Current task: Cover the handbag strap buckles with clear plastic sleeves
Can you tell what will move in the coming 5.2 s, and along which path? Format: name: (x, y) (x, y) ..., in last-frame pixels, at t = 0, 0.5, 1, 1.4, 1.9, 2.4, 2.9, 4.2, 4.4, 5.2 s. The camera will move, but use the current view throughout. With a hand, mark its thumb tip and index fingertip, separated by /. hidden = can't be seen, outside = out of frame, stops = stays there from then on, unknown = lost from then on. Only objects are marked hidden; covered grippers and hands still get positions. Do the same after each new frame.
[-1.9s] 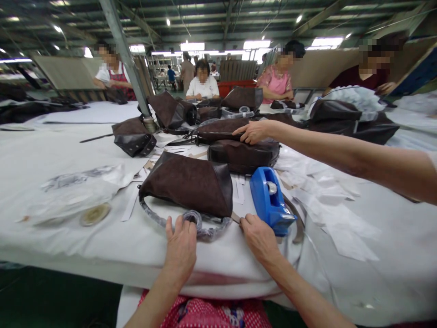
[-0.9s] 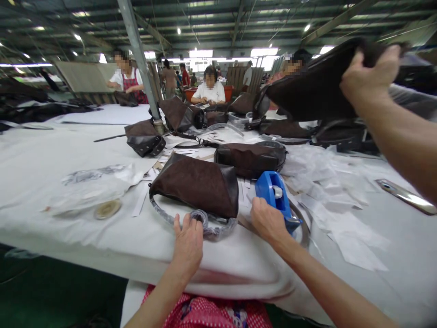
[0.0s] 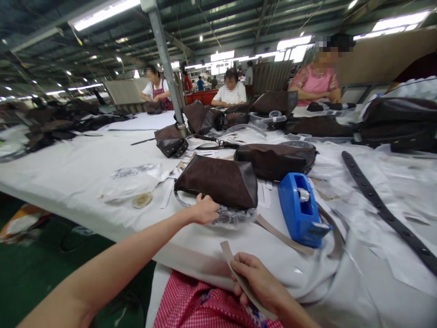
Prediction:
tan and white paper strip: (238, 273) (231, 248) (230, 243) (227, 240) (225, 243) (227, 248) (224, 230) stops
left hand: (216, 216)/(215, 220) (220, 211)/(220, 213) (224, 215)/(224, 216) (221, 218)/(224, 220) (220, 224)/(223, 226) (220, 230)/(226, 228) (219, 232)/(225, 218) (222, 234)/(225, 231) stops
right hand: (229, 258)/(233, 271) (222, 232)/(225, 244) (219, 222)/(222, 226) (219, 223)/(223, 225) (226, 236)/(230, 231) (232, 253)/(224, 246) (231, 231)/(225, 234) stops

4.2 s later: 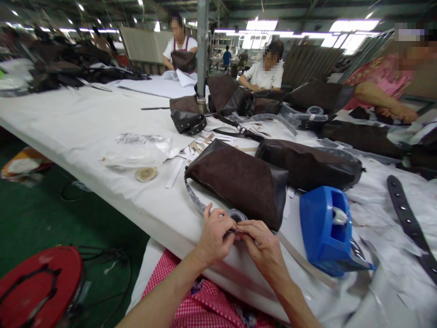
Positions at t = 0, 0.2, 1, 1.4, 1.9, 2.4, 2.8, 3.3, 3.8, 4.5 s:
brown handbag with plastic-wrapped coiled strap: (237, 183) (238, 183) (238, 182) (236, 180) (235, 178) (236, 181) (237, 180) (236, 179) (237, 180) (231, 173)
tan and white paper strip: (235, 231) (235, 230) (237, 230) (239, 232) (239, 230) (236, 230) (237, 230) (238, 231) (236, 230) (246, 222)
left hand: (232, 234)/(236, 233) (231, 234)/(236, 232) (232, 233)/(236, 235) (232, 232)/(236, 235) (233, 233)/(237, 230) (234, 234)/(237, 232) (233, 231)/(237, 232) (233, 231)/(238, 232) (230, 232)/(235, 231) (240, 224)/(242, 225)
right hand: (243, 233)/(235, 231) (244, 232)/(236, 233) (246, 234)/(236, 232) (242, 227)/(243, 235) (241, 235)/(238, 227) (245, 229)/(237, 232) (246, 230)/(236, 232) (243, 228)/(243, 237) (242, 231)/(244, 235) (333, 217)/(324, 214)

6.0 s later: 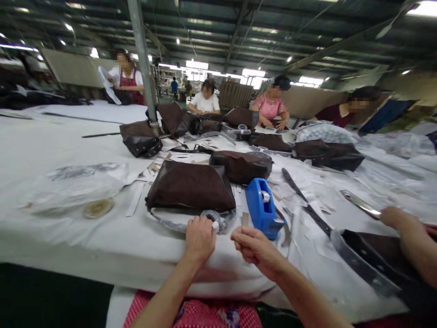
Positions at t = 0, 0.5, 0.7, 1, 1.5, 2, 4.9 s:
piece of clear tape: (231, 236) (215, 226) (215, 227) (218, 231) (216, 227) (215, 224) hidden
left hand: (214, 227)/(212, 228) (213, 230)/(213, 232) (213, 230)/(214, 227) (215, 231)/(216, 226) (215, 227)/(211, 227) (214, 218)/(211, 222) unknown
right hand: (235, 232)/(238, 240) (214, 223)/(218, 233) (214, 224)/(217, 233) (219, 232)/(221, 238) (217, 231)/(221, 233) (218, 225)/(221, 228) (201, 141)/(202, 139)

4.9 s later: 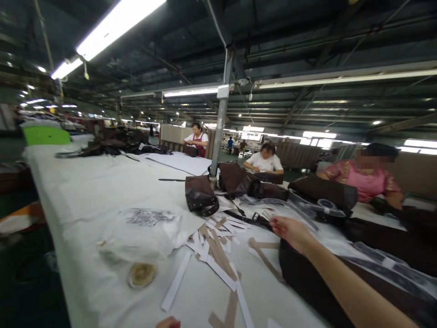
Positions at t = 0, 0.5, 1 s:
brown handbag with loose black straps: (201, 195) (198, 191) (209, 223)
right hand: (274, 219)/(275, 216) (214, 192)/(214, 196) (246, 241)/(239, 233)

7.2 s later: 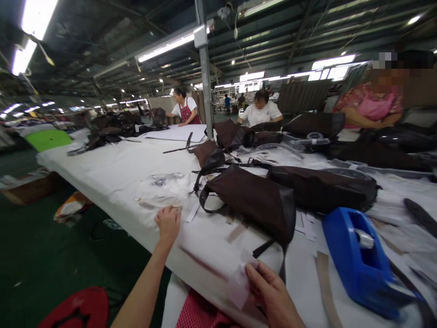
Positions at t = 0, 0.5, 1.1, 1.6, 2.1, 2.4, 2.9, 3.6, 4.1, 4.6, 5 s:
brown handbag with loose black straps: (254, 200) (254, 200) (254, 200) (255, 199) (268, 197) (267, 197) (262, 198) (263, 197) (260, 197) (262, 199) (263, 201)
small clear plastic sleeve: (240, 283) (246, 282) (243, 284) (246, 282) (258, 276) (257, 275) (255, 280) (259, 277) (270, 257) stops
left hand: (179, 213)/(180, 211) (245, 268)/(244, 280) (250, 277)/(241, 279) (253, 272)/(248, 279) (263, 271)/(257, 277) (263, 268)/(259, 276) (260, 268)/(259, 276) (268, 261)/(265, 269) (273, 246)/(270, 254) (274, 246)/(268, 250) (271, 250)/(268, 251)
right hand: (247, 264)/(245, 276) (252, 268)/(255, 286) (269, 246)/(270, 250) (268, 251)/(270, 247) (274, 246)/(272, 245) (271, 248)/(268, 245) (267, 252)/(266, 252) (278, 263)/(274, 271) (306, 272)/(286, 239) (302, 275)/(282, 245) (294, 258)/(281, 247)

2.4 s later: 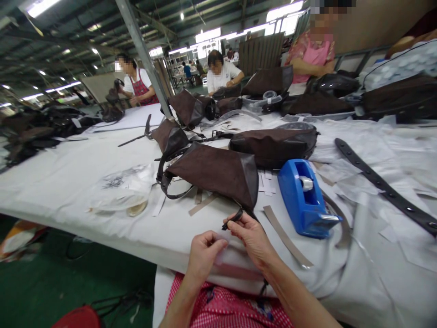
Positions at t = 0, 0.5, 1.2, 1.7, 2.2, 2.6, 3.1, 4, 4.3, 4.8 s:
small clear plastic sleeve: (221, 249) (219, 255) (222, 251) (232, 227) (232, 226) (232, 224) (228, 220) (231, 228) (233, 231) (232, 234)
left hand: (225, 241)/(223, 248) (222, 243)/(223, 249) (228, 234)/(228, 240) (233, 217)/(232, 224) (234, 217)/(231, 221) (232, 221)/(230, 222) (229, 224)/(229, 220) (234, 222)/(234, 228) (228, 219)/(231, 224) (228, 224)/(230, 231)
right hand: (227, 222)/(228, 219) (224, 227)/(225, 226) (236, 233)/(235, 240) (262, 229)/(245, 206) (260, 232)/(242, 212) (249, 222)/(239, 216) (235, 218)/(234, 221) (240, 218)/(232, 222) (238, 250)/(230, 240) (242, 237)/(237, 226)

